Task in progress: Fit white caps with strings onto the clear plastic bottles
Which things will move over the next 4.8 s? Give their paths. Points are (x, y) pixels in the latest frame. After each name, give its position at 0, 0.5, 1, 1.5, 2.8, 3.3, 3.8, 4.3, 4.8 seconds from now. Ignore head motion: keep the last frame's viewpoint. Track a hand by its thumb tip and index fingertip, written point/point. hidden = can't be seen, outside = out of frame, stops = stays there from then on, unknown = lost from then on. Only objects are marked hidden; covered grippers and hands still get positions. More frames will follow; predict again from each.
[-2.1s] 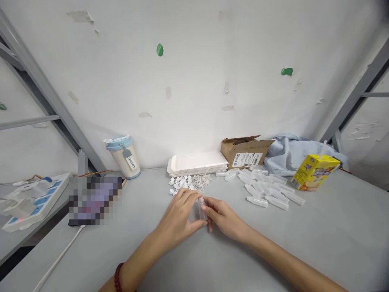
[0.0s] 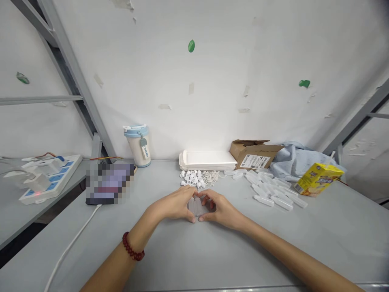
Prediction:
clear plastic bottle: (263, 200) (263, 200) (263, 200) (264, 198) (225, 198) (225, 198) (222, 199) (218, 199) (218, 199)
left hand: (196, 223)/(200, 201) (199, 205)/(197, 194) (204, 177)/(205, 180) unknown
right hand: (199, 221)/(196, 198) (223, 205)/(218, 192) (253, 183)/(250, 178) (260, 196)/(254, 189) (222, 200)/(220, 196) (221, 198)/(220, 196) (219, 204)/(216, 201) (216, 203)/(213, 194) (217, 202)/(213, 195)

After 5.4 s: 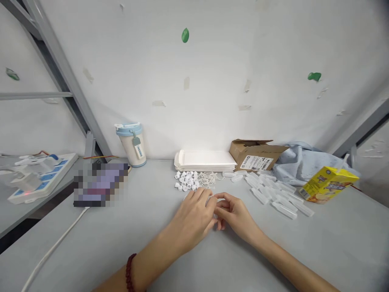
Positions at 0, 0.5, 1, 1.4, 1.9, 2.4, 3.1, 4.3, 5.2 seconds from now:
clear plastic bottle: (212, 210) (212, 216) (202, 212) (199, 213) stops
clear plastic bottle: (237, 178) (237, 178) (237, 178) (237, 178) (237, 178) (237, 178) (237, 178) (238, 179) (227, 183)
left hand: (215, 216)/(218, 207) (209, 219)/(211, 211) (203, 220)/(208, 205) (201, 220)/(204, 209) (200, 223)/(204, 210) (206, 221)/(205, 210) (185, 185)/(189, 185) (198, 180)/(204, 173) (200, 192)/(207, 185)
right hand: (212, 205)/(211, 202) (211, 208)/(207, 205) (211, 212)/(206, 206) (210, 219)/(202, 206) (210, 222)/(201, 207) (210, 222)/(201, 209) (221, 217)/(220, 223) (246, 185)/(232, 178) (231, 187)/(233, 183)

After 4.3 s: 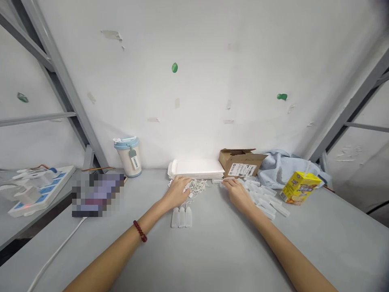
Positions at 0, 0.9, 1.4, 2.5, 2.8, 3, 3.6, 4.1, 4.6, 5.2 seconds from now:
clear plastic bottle: (226, 184) (213, 188) (205, 196) (204, 195) (205, 196) (204, 198) (203, 203) (203, 206) (202, 208) (203, 210)
white cap with string: (189, 187) (191, 191) (193, 192) (195, 193) (196, 195) (196, 195) (198, 197) (198, 202) stops
left hand: (188, 187)/(194, 180) (188, 197)/(195, 191) (190, 201)/(195, 191) (193, 203)/(200, 196) (193, 205)/(199, 200) (194, 205)/(201, 202) (194, 201)/(200, 198) (198, 202)/(200, 203) (198, 205)/(199, 204) (199, 206)/(199, 211)
right hand: (233, 189)/(220, 184) (216, 192)/(218, 188) (209, 200)/(211, 197) (211, 199)/(211, 195) (210, 200)/(210, 197) (208, 202)/(208, 198) (204, 210)/(203, 203) (205, 213)/(200, 203) (205, 215)/(199, 202) (204, 216)/(197, 202)

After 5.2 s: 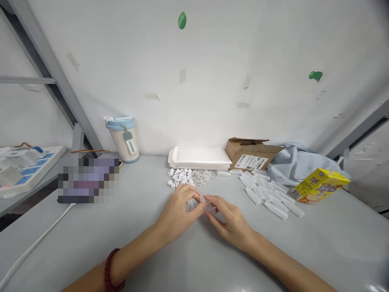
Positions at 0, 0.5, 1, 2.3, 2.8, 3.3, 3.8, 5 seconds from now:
clear plastic bottle: (209, 207) (210, 202) (210, 210) (200, 207) (200, 209) stops
white cap with string: (202, 200) (210, 192) (212, 199) (200, 196) (199, 197) hidden hidden hidden
left hand: (204, 202)/(204, 207) (199, 198)/(205, 199) (209, 218)/(216, 201) (202, 216)/(204, 190) (201, 218)/(206, 188) (200, 217)/(206, 189) (200, 217)/(205, 189) (198, 220)/(205, 189)
right hand: (210, 213)/(203, 198) (210, 200)/(207, 196) (209, 203)/(201, 198) (209, 204)/(201, 199) (207, 208)/(200, 202) (206, 210)/(199, 204) (205, 211)/(200, 203) (201, 219)/(199, 205)

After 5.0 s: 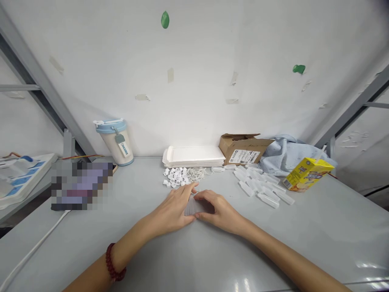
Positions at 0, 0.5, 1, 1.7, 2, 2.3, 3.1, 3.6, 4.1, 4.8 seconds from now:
clear plastic bottle: (218, 169) (218, 169) (218, 169) (216, 169) (215, 170) (215, 169) (217, 171) (225, 180) (208, 197) (206, 194)
white cap with string: hidden hidden hidden hidden hidden hidden (187, 177) (189, 186) (200, 198) (196, 195)
left hand: (194, 216)/(199, 185) (198, 210)/(199, 184) (194, 216)/(202, 196) (194, 217)/(200, 201) (190, 188)/(192, 187) (190, 178)/(192, 174) (189, 179)/(192, 166) (191, 185)/(188, 183) (199, 195)/(201, 195) (196, 192)/(196, 192)
right hand: (197, 215)/(194, 201) (201, 206)/(198, 200) (219, 177)/(216, 169) (219, 175)/(214, 167) (219, 176)/(213, 169) (219, 176)/(213, 169) (219, 176)/(212, 173) (222, 178)/(213, 171) (207, 198)/(200, 195) (207, 196)/(202, 193)

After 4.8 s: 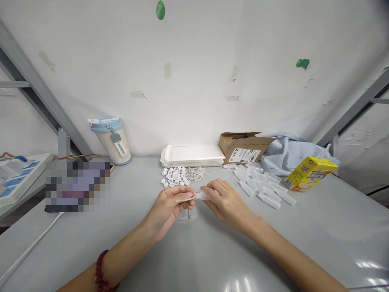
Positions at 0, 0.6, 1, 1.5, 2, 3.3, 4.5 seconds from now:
clear plastic bottle: (205, 195) (203, 197) (202, 198) (201, 199) (202, 197) (205, 203) (200, 204)
white cap with string: (194, 196) (196, 196) (196, 196) (194, 196) (196, 194) (202, 192) (200, 194)
left hand: (194, 194)/(194, 193) (195, 194)/(195, 194) (195, 193)/(197, 195) (194, 192)/(198, 195) (195, 193)/(198, 195) (201, 210)/(205, 189) (199, 209)/(204, 193)
right hand: (206, 197)/(201, 194) (203, 199)/(200, 196) (201, 203)/(198, 198) (200, 205)/(192, 189) (200, 204)/(196, 193) (205, 191)/(195, 191) (201, 196)/(194, 195)

